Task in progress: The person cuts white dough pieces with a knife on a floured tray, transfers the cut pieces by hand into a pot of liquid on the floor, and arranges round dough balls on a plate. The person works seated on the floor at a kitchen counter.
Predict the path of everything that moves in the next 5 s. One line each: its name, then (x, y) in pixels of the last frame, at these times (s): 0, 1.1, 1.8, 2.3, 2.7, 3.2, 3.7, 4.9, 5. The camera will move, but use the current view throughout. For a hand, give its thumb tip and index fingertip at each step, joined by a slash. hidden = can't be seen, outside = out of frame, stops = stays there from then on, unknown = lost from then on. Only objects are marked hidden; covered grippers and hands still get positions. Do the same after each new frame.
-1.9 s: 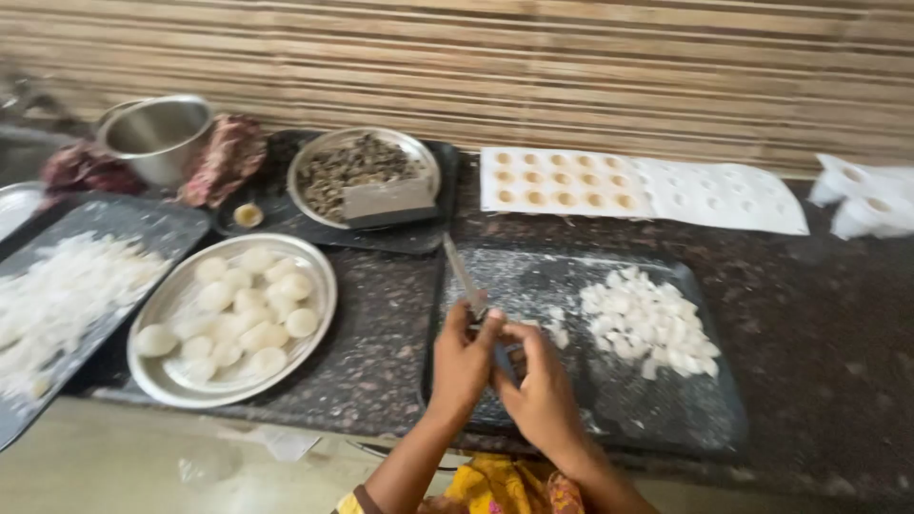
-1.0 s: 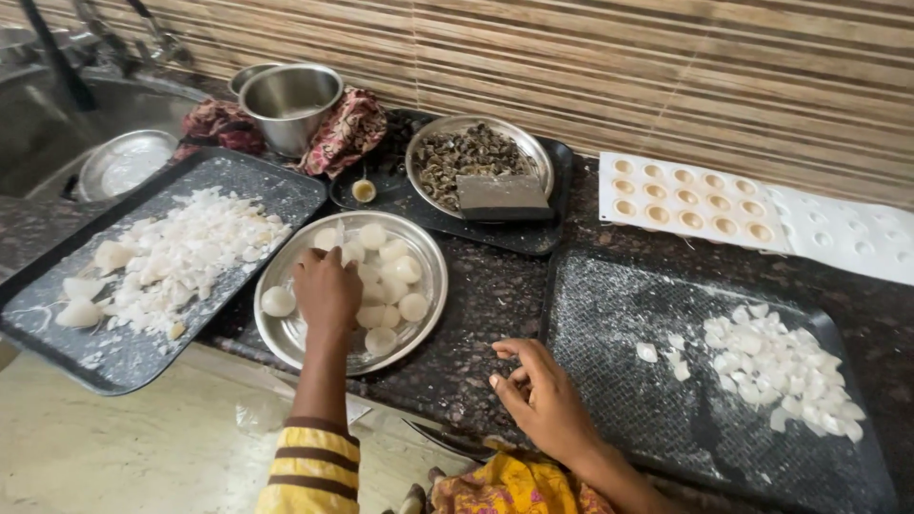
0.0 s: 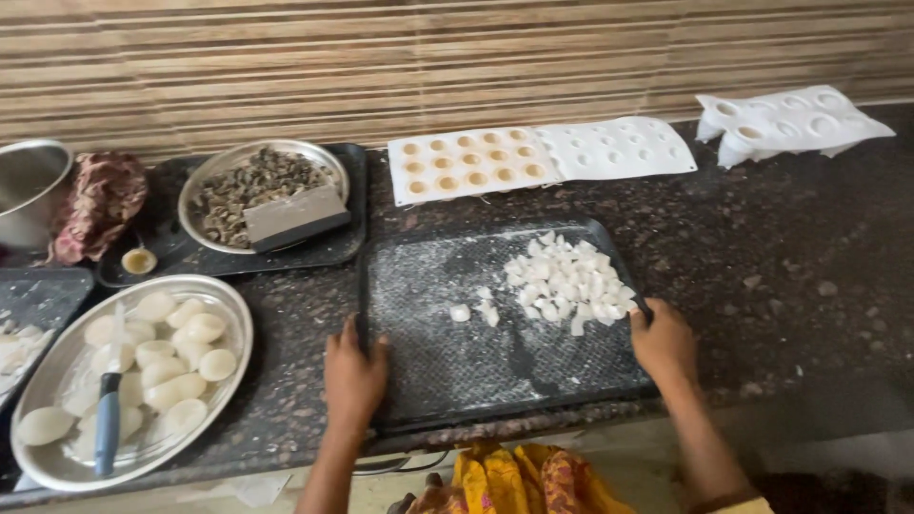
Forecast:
black textured cutting tray: (503, 326) outside outside outside outside outside outside outside outside
bunch of cut white dough pieces: (568, 281) outside outside outside outside outside outside outside outside
left hand: (381, 337)/(350, 312) (520, 495)/(495, 403) outside outside outside outside outside outside outside
right hand: (635, 311)/(646, 302) outside outside outside outside outside outside outside outside

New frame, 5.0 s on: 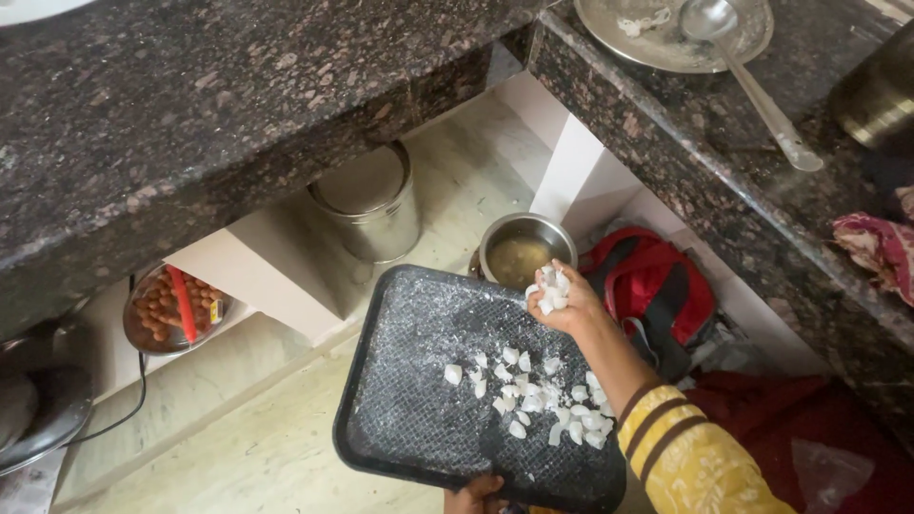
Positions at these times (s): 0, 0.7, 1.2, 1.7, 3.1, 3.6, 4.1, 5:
black textured cutting tray: (483, 388) (473, 393) (478, 393) (460, 392) (451, 468) (460, 464) (457, 434) (485, 398)
bunch of cut white dough pieces: (551, 290) (576, 275) (583, 360) (546, 276) (557, 486) outside (609, 470) (568, 348)
left hand: (497, 485)/(488, 445) (489, 491)/(475, 455) (491, 494)/(481, 455) (479, 489)/(464, 446) outside outside outside/(462, 506) (495, 506)/(485, 449)
right hand: (555, 259)/(549, 267) (585, 249)/(574, 254) (582, 321)/(571, 327) (548, 246)/(541, 257) (483, 453)/(488, 399) (426, 488)/(422, 452) (501, 467)/(520, 423) (558, 311)/(556, 321)

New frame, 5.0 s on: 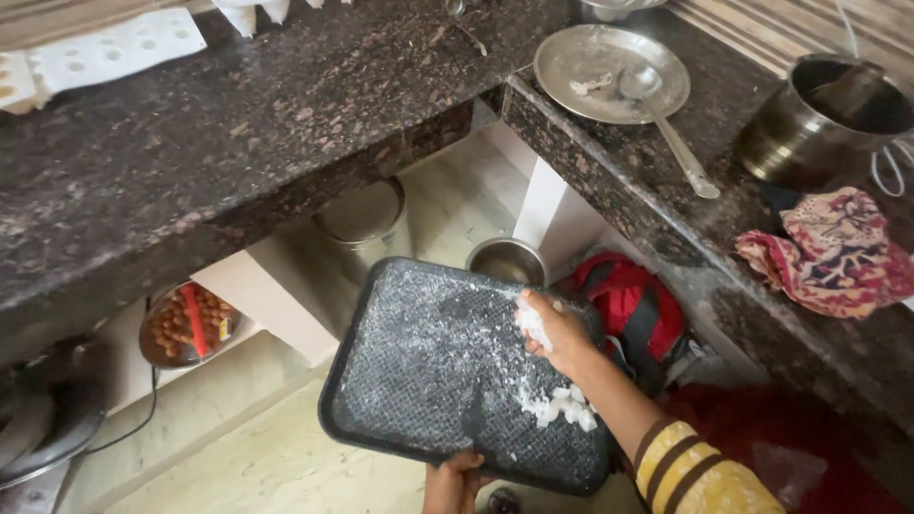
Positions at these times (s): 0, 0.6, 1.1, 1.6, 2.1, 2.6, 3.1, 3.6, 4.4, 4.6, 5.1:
black textured cutting tray: (468, 374) (474, 383) (474, 372) (466, 377) (474, 372) (465, 367) (475, 373) (476, 399) (476, 368) (471, 366) (445, 413)
bunch of cut white dough pieces: (534, 326) (520, 273) (574, 400) (569, 416) (571, 446) (563, 406) (576, 363) (553, 341) (547, 400) (546, 398) (533, 463)
left hand: (476, 460)/(470, 419) (481, 468)/(466, 438) (481, 458)/(469, 422) (479, 474)/(470, 437) (493, 471)/(481, 439) (486, 466)/(478, 437) (489, 468)/(484, 440) (488, 483)/(474, 442) (489, 444)/(476, 416) (485, 440)/(471, 415) outside/(442, 482)
right hand: (525, 295)/(524, 305) (511, 246)/(515, 252) (573, 336)/(572, 321) (564, 376)/(571, 358) (510, 432)/(520, 392) (557, 409)/(560, 391) (569, 327)/(560, 328) (549, 314)/(538, 315) (560, 249)/(547, 256) (582, 281)/(571, 278) (531, 349)/(519, 318)

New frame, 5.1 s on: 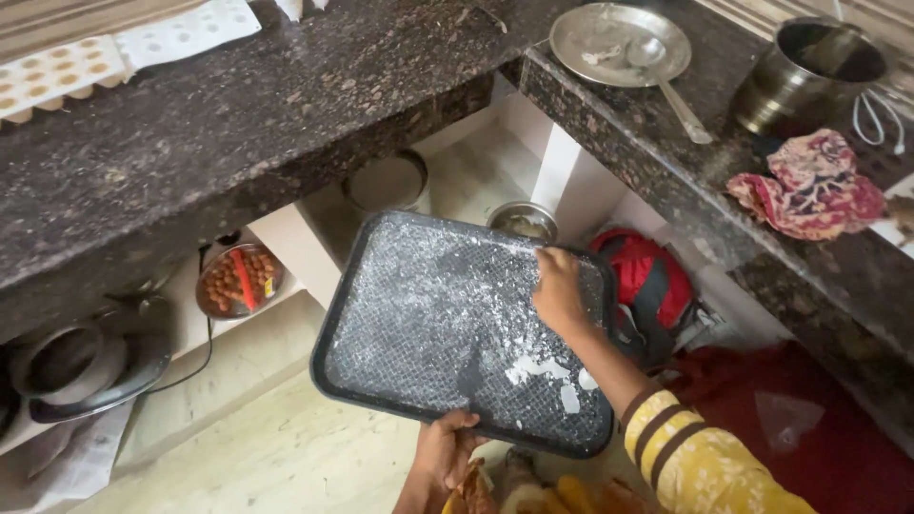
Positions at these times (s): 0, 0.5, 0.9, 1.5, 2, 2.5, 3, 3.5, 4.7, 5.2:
black textured cutting tray: (467, 331) (430, 340) (436, 351) (433, 345) (473, 348) (498, 316) (510, 309) (516, 287) (459, 338) (482, 303)
bunch of cut white dough pieces: (547, 374) (520, 381) (480, 372) (479, 334) (493, 337) (510, 312) (554, 313) (558, 304) hidden hidden
left hand: (471, 417)/(464, 392) (437, 430)/(433, 403) (438, 444)/(440, 416) (434, 436)/(432, 407) (466, 439)/(460, 393) (492, 400)/(483, 362) (506, 383)/(497, 355) (517, 357)/(506, 330) (470, 400)/(452, 385) (497, 376)/(484, 352)
right hand: (545, 278)/(535, 250) (543, 412)/(544, 356) (498, 372)/(499, 343) (516, 357)/(495, 338) (481, 291)/(487, 260) (506, 285)/(497, 260) (561, 294)/(545, 279) (569, 313)/(558, 302) (553, 213)/(549, 207) (530, 314)/(550, 282)

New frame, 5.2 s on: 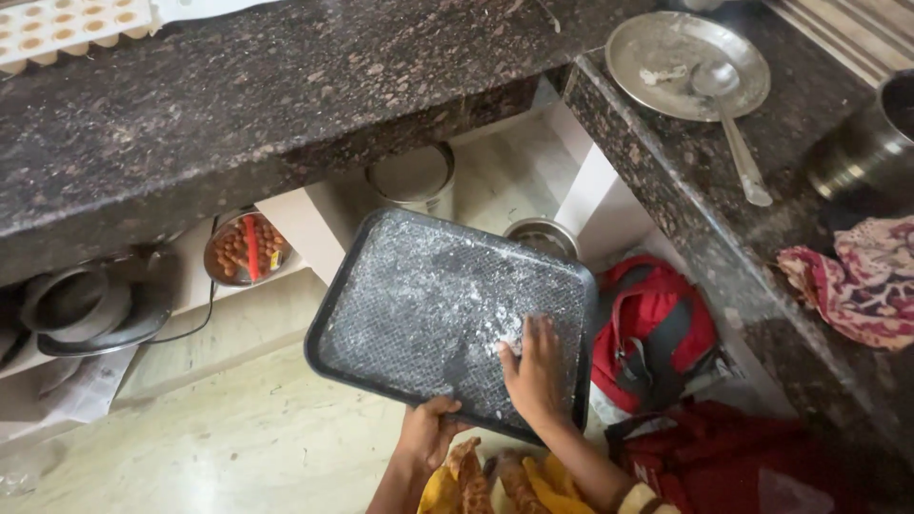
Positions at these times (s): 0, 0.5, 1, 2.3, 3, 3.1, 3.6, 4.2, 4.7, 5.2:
black textured cutting tray: (454, 324) (459, 333) (465, 335) (464, 313) (483, 306) (483, 306) (482, 298) (442, 310) (433, 328) (370, 302)
left hand: (453, 405)/(447, 375) (453, 419)/(452, 388) (460, 416)/(458, 383) (474, 372)/(464, 347) (495, 376)/(486, 344) (492, 377)/(486, 349) (491, 373)/(484, 341) (451, 380)/(449, 358) (444, 393)/(425, 366) (383, 379)/(372, 353)
right hand: (501, 345)/(530, 314) (501, 386)/(479, 364) (530, 380)/(517, 376) (538, 289)/(526, 280) (553, 353)/(529, 323) (561, 355)/(535, 329) (557, 337)/(546, 332) (580, 199)/(577, 194) (558, 195)/(556, 194) (452, 194)/(448, 157)

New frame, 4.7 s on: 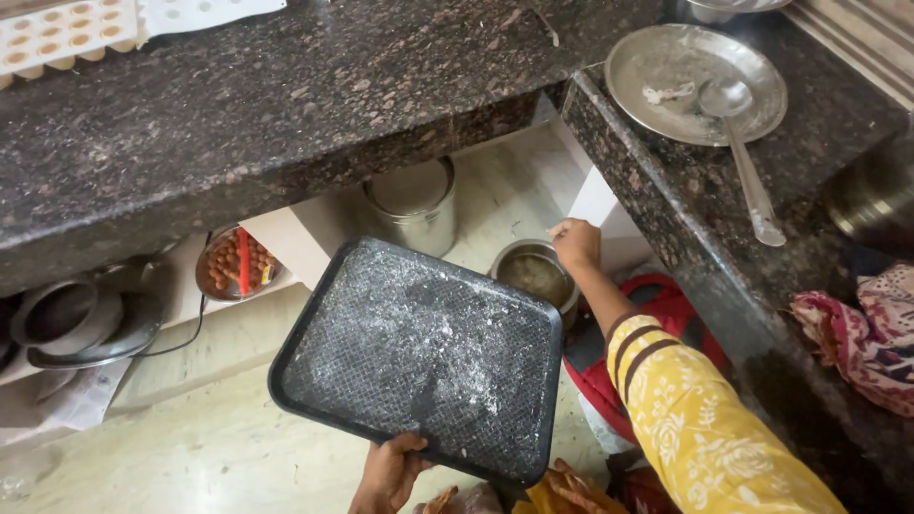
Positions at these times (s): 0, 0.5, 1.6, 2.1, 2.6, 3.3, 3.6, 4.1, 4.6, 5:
black textured cutting tray: (421, 360) (355, 333) (96, 220) (160, 185) (177, 168) stops
left hand: (421, 444)/(405, 409) (355, 430)/(347, 398) outside outside outside outside outside outside outside outside
right hand: (556, 231)/(554, 230) (436, 237)/(433, 199) (136, 198)/(160, 170) (212, 141)/(242, 127) (106, 134)/(122, 109) outside outside outside outside outside

